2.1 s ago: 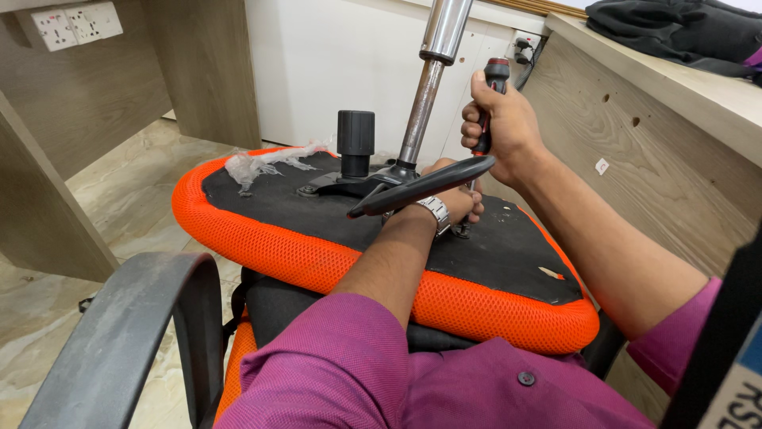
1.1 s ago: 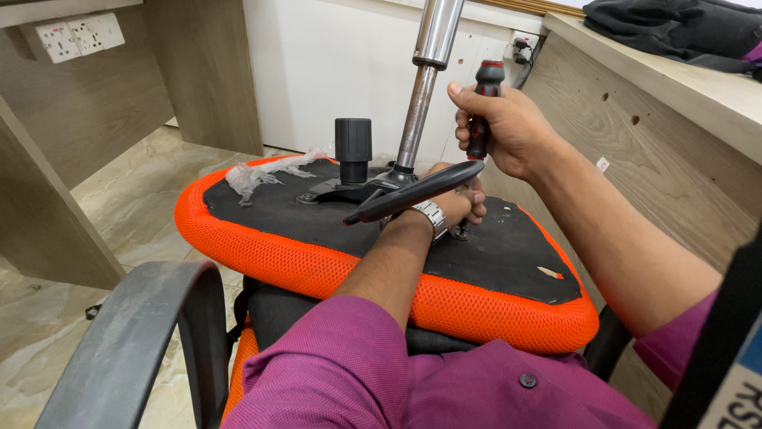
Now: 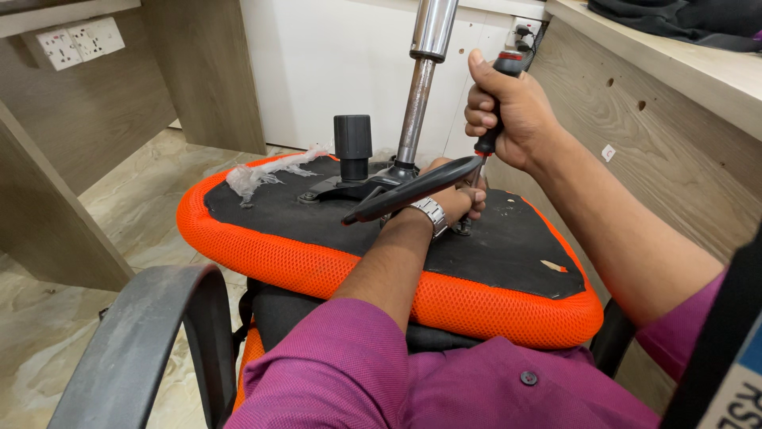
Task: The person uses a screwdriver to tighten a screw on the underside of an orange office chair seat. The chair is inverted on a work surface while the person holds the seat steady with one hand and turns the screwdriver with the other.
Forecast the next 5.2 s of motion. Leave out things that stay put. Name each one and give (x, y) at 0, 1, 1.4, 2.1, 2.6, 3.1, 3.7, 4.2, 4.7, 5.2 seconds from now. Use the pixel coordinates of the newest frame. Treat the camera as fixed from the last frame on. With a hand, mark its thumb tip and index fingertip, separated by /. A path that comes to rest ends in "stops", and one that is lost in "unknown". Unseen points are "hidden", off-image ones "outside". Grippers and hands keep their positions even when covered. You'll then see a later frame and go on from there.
left hand: (483, 191)/(482, 191) (482, 194)/(479, 194) (482, 199)/(475, 200) (470, 229)/(467, 211) (479, 225)/(468, 213) (480, 213)/(473, 200) (481, 205)/(473, 198) stops
right hand: (477, 56)/(493, 86) (462, 68)/(472, 87) (465, 62)/(484, 83) (474, 61)/(481, 86) (476, 60)/(495, 83) (455, 106)/(474, 113) (465, 92)/(475, 94) (448, 81)/(471, 95) (462, 83)/(487, 101) (468, 76)/(490, 85)

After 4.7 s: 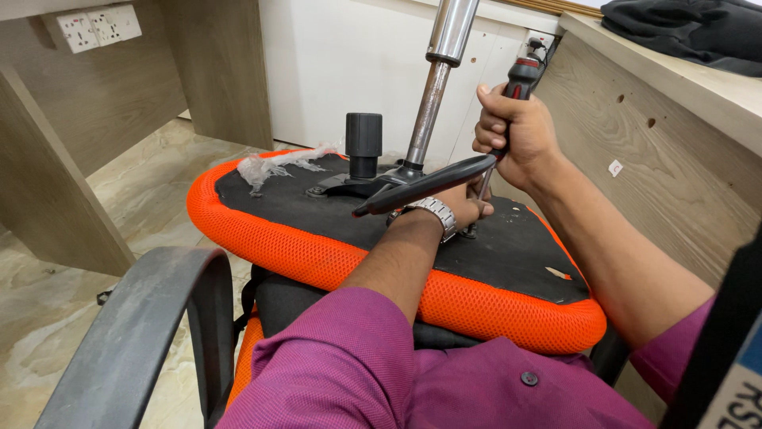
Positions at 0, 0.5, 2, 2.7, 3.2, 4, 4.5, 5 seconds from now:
right hand: (481, 88)/(504, 108) (487, 82)/(508, 92) (489, 78)/(506, 99) (486, 72)/(502, 94) (488, 91)/(499, 100) (495, 67)/(506, 101) (476, 95)/(487, 99) (481, 90)/(488, 109)

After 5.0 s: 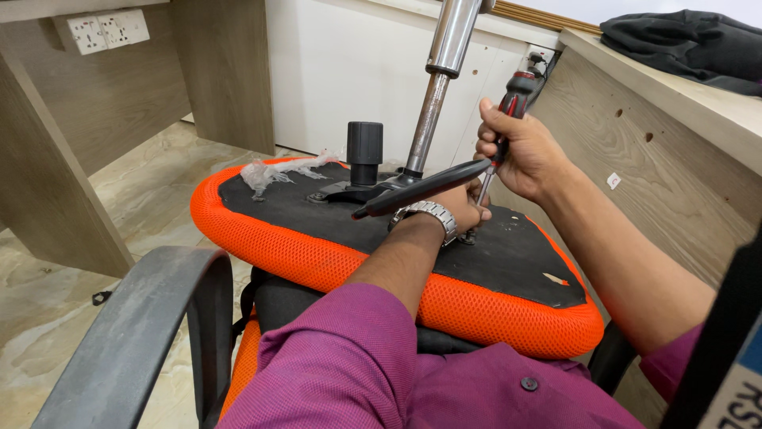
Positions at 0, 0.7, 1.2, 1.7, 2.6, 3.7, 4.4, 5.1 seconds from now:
left hand: (492, 216)/(484, 210) (492, 208)/(486, 211) (492, 207)/(485, 204) (487, 199)/(492, 198) (492, 204)/(498, 199) (493, 208)/(493, 205) (496, 209)/(490, 207) (497, 218)/(481, 211)
right hand: (485, 101)/(491, 119) (483, 94)/(495, 110) (492, 89)/(503, 113) (490, 95)/(501, 106) (490, 101)/(503, 113) (503, 84)/(516, 102) (481, 94)/(497, 113) (485, 96)/(501, 120)

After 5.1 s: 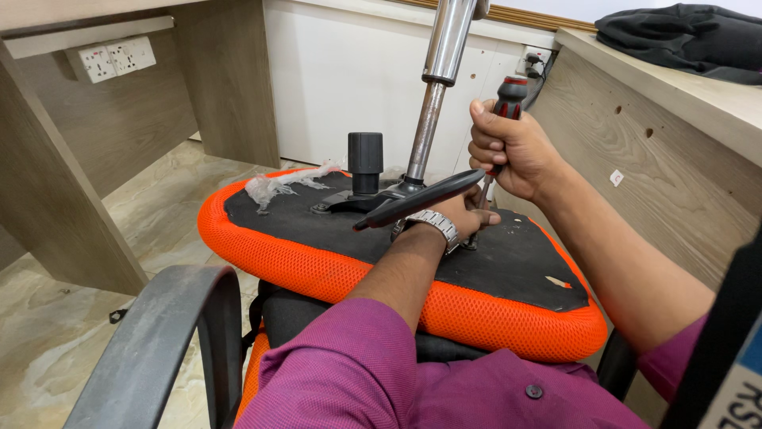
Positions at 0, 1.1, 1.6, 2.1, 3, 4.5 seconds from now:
red and black screwdriver: (497, 153) (494, 149) (481, 150) (482, 149) (482, 147) (492, 151)
left hand: (496, 222)/(480, 215) (494, 227)/(479, 218) (484, 224)/(476, 214) (487, 232)/(480, 214) (492, 224)/(479, 224) (484, 212)/(478, 216)
right hand: (474, 103)/(492, 125) (471, 117)/(485, 111) (459, 124)/(466, 126) (454, 111)/(468, 123) (459, 118)/(467, 119) (476, 101)/(484, 115)

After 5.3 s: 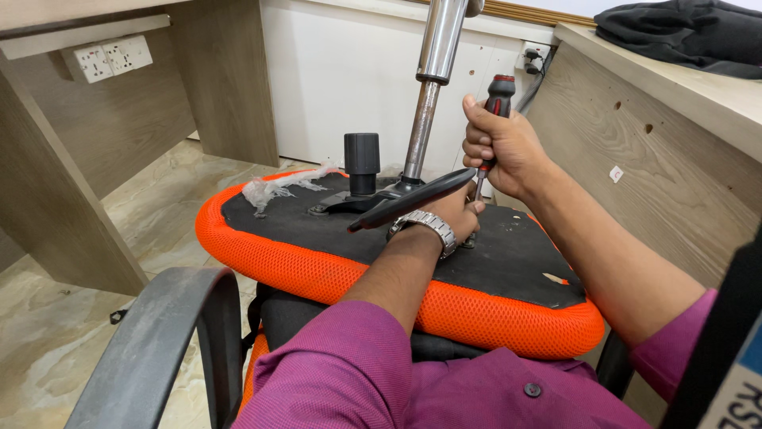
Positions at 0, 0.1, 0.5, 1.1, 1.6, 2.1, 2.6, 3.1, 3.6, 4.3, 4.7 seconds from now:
right hand: (465, 100)/(479, 119) (465, 103)/(476, 118) (460, 111)/(475, 112) (462, 114)/(473, 111) (459, 122)/(467, 126) (461, 112)/(471, 125) (469, 101)/(484, 121) (465, 109)/(476, 114) (466, 108)/(478, 121) (467, 117)/(476, 118) (468, 103)/(484, 117)

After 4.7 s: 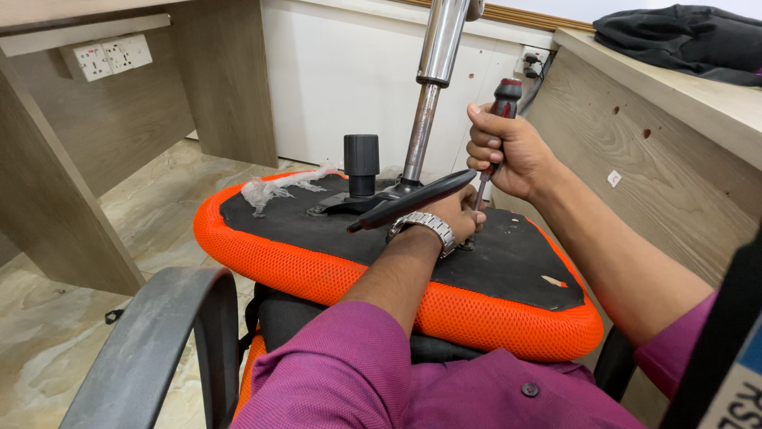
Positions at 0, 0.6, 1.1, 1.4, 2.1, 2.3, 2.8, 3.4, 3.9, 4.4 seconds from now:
left hand: (484, 217)/(479, 217) (484, 216)/(479, 214) (484, 215)/(478, 215) (480, 213)/(476, 214) (486, 216)/(475, 219) (486, 219)/(473, 219) (487, 221)/(476, 215) (487, 225)/(475, 217) (486, 239)/(471, 227) (485, 234)/(473, 226)
right hand: (470, 106)/(485, 121) (467, 111)/(483, 122) (468, 115)/(483, 124) (468, 117)/(478, 122) (469, 113)/(489, 125) (469, 118)/(481, 124) (469, 104)/(492, 122) (470, 101)/(492, 120) (461, 120)/(474, 114) (464, 114)/(476, 120)

